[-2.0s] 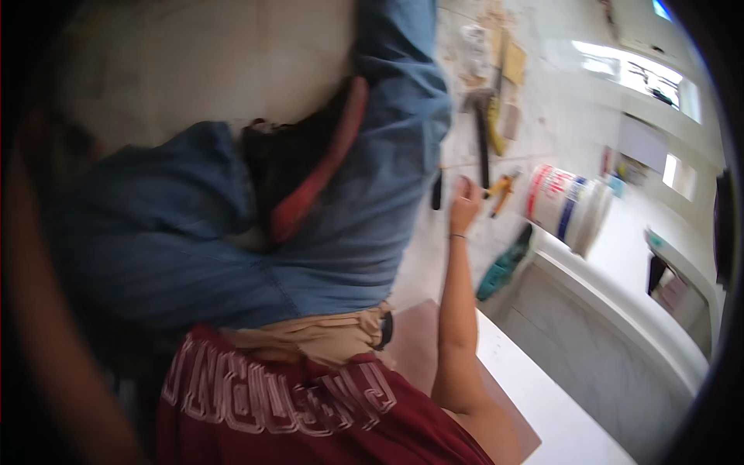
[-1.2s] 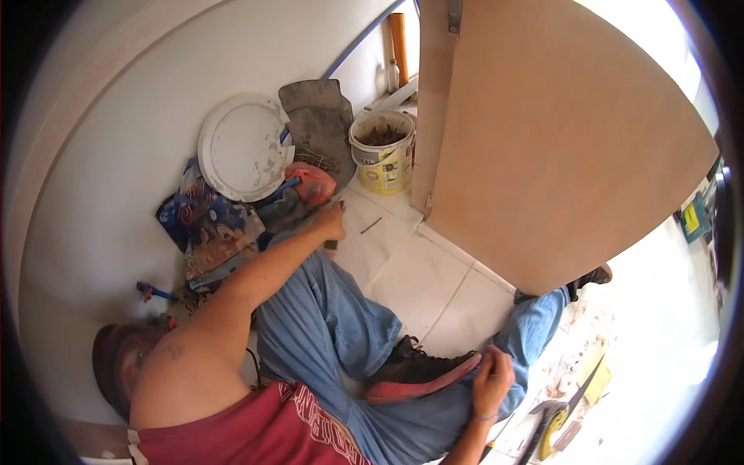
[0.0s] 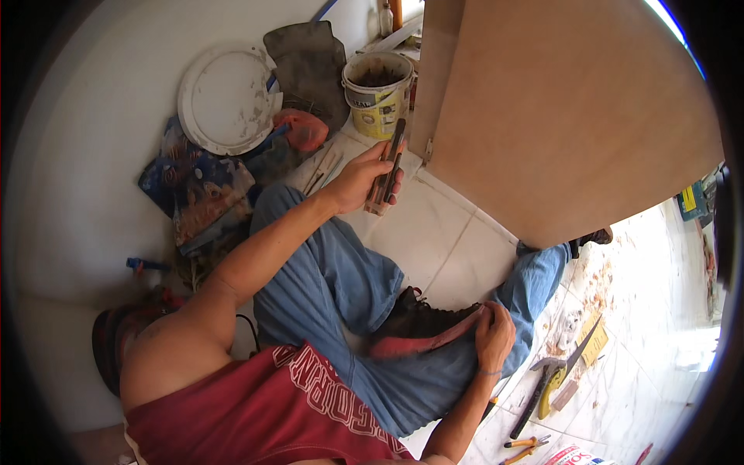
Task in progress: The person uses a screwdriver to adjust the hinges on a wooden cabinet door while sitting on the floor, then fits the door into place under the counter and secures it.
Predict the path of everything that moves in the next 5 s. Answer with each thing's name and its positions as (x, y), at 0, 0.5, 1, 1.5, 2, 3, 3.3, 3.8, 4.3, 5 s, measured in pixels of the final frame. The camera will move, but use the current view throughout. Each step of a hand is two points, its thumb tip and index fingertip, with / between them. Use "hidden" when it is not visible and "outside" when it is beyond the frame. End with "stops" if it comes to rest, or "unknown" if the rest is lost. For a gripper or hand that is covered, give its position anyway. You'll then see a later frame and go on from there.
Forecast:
black and orange utility knife: (386, 172) (397, 117) (392, 29) (416, 36) (436, 43) outside outside outside outside (493, 39)
left hand: (389, 161)/(404, 148) (393, 124)/(407, 107) (395, 15)/(398, 22) (447, 90)/(464, 83) (430, 57)/(424, 31) outside outside outside outside outside
right hand: (490, 310)/(490, 305) (487, 311)/(487, 306) (483, 312)/(483, 307) (492, 305)/(491, 299) (455, 64)/(455, 86) outside outside outside outside outside

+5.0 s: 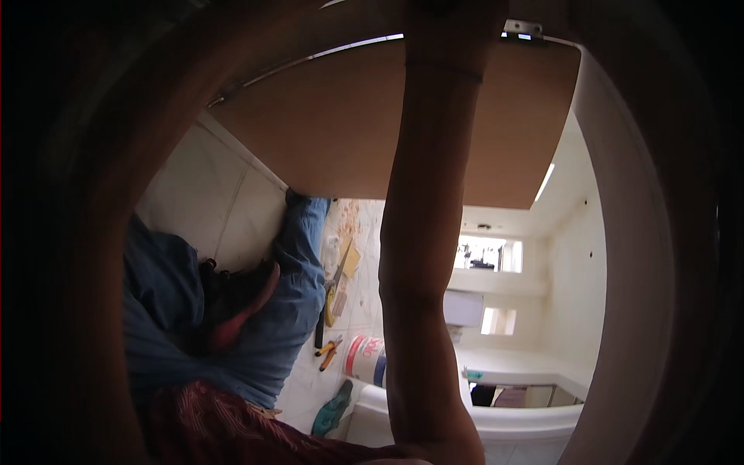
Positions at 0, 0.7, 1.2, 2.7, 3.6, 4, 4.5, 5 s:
black and orange utility knife: (454, 100) (447, 178) (408, 213) (451, 5) outside outside (490, 47) (502, 123)
left hand: outside (483, 30)/(482, 21) (478, 37)/(481, 29) outside (494, 5)/outside outside (389, 11)/outside (516, 54)/(505, 3)
right hand: outside (479, 187)/(453, 168) (436, 209)/(411, 201) outside outside outside (515, 45)/(486, 21) (506, 84)/(492, 86)

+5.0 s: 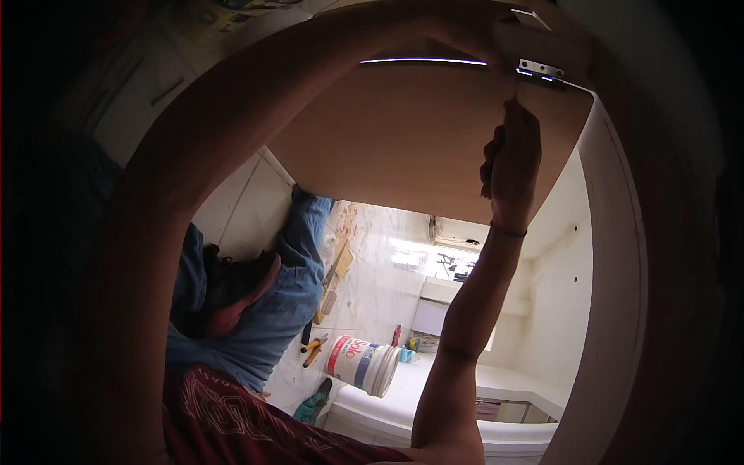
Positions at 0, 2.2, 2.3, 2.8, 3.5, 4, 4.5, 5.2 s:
black and orange utility knife: (500, 142) (515, 121) (503, 105) (425, 229) (359, 246) (301, 276) (261, 295) (250, 204)
left hand: (521, 81)/(517, 29) (503, 76)/(486, 29) (490, 70)/(474, 23) (492, 63)/(515, 51) (493, 57)/(506, 53) (419, 5)/outside unknown
right hand: (508, 107)/(495, 106) (512, 75)/(515, 86) (502, 68)/(506, 79) (431, 213)/(436, 208) (359, 236)/(366, 226) (291, 279)/(296, 265) (267, 297)/(256, 280) (262, 185)/(242, 180)

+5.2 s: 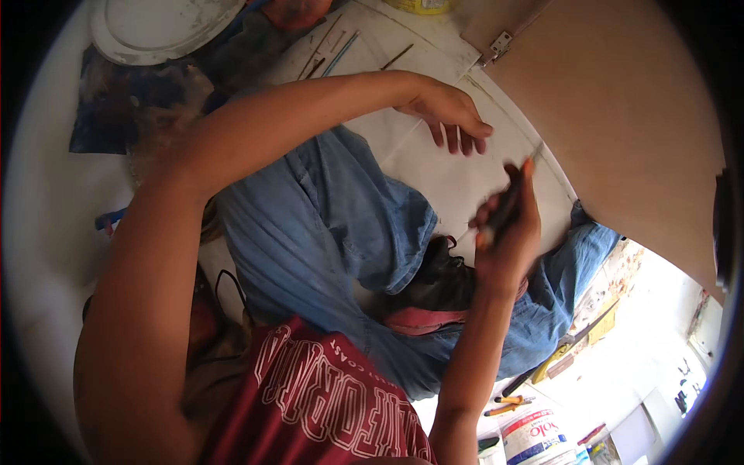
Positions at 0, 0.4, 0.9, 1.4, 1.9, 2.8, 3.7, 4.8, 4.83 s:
black and orange utility knife: (508, 202) (478, 100) (481, 84) (483, 85) (487, 70) (496, 113) (484, 101) (493, 83) (493, 83)
left hand: (481, 127)/(471, 133) (480, 73)/(489, 91) (477, 66)/(481, 79) (475, 67)/(481, 79) (480, 58)/(483, 69) (499, 82)/(521, 95) (494, 74)/(501, 85) (492, 63)/(501, 74) (492, 63)/(500, 74)
right hand: (526, 180)/(504, 169) (485, 73)/(469, 79) (482, 59)/(470, 69) (482, 59)/(470, 70) (485, 53)/(474, 60) (498, 116)/(489, 100) (476, 102)/(469, 106) (480, 80)/(478, 100) (480, 79)/(478, 99)

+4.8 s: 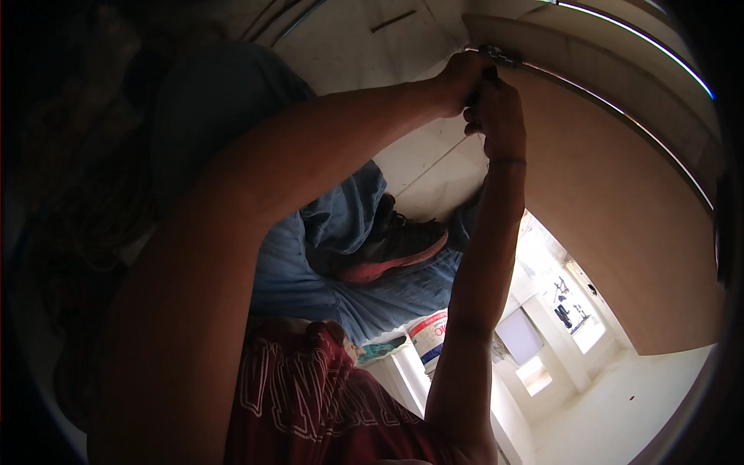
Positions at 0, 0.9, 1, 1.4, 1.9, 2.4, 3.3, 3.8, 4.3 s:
black and orange utility knife: (488, 81) (493, 81) (492, 80) (497, 81) (504, 85) (509, 91) (520, 109) (508, 97) (510, 91)
left hand: (493, 61)/(496, 75) (497, 53)/(506, 75) (496, 51)/(505, 76) (504, 58)/(509, 77) (513, 61)/(519, 77) (513, 64)/(523, 78) (520, 64)/(529, 85) (501, 54)/(515, 75) (503, 54)/(520, 73)
right hand: (481, 76)/(469, 91) (487, 77)/(482, 94) (487, 78)/(481, 95) (492, 81)/(487, 95) (499, 82)/(495, 97) (504, 84)/(500, 99) (517, 86)/(508, 105) (499, 75)/(491, 87) (503, 71)/(501, 85)

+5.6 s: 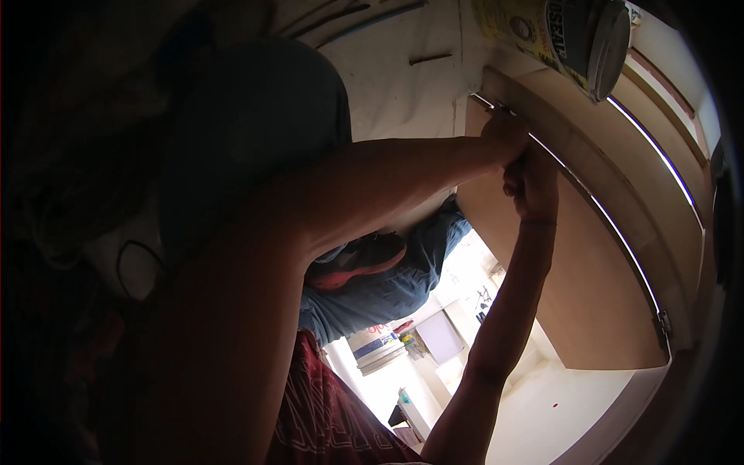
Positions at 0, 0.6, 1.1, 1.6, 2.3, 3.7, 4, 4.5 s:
black and orange utility knife: (518, 163) (525, 179) (533, 180) (490, 235) (485, 149) (504, 153) (511, 166) (519, 182)
left hand: (512, 122)/(516, 136) (529, 143)/(533, 160) (535, 142)/(535, 158) (501, 116)/(499, 112) (500, 128)/(492, 134) (515, 127)/(518, 150) (524, 134)/(528, 154) (532, 159)/(533, 176)
right hand: (525, 141)/(519, 156) (528, 164)/(523, 173) (540, 159)/(531, 174) (497, 250)/(483, 246) (488, 157)/(474, 152) (506, 146)/(500, 154) (515, 155)/(507, 165) (526, 176)/(513, 185)

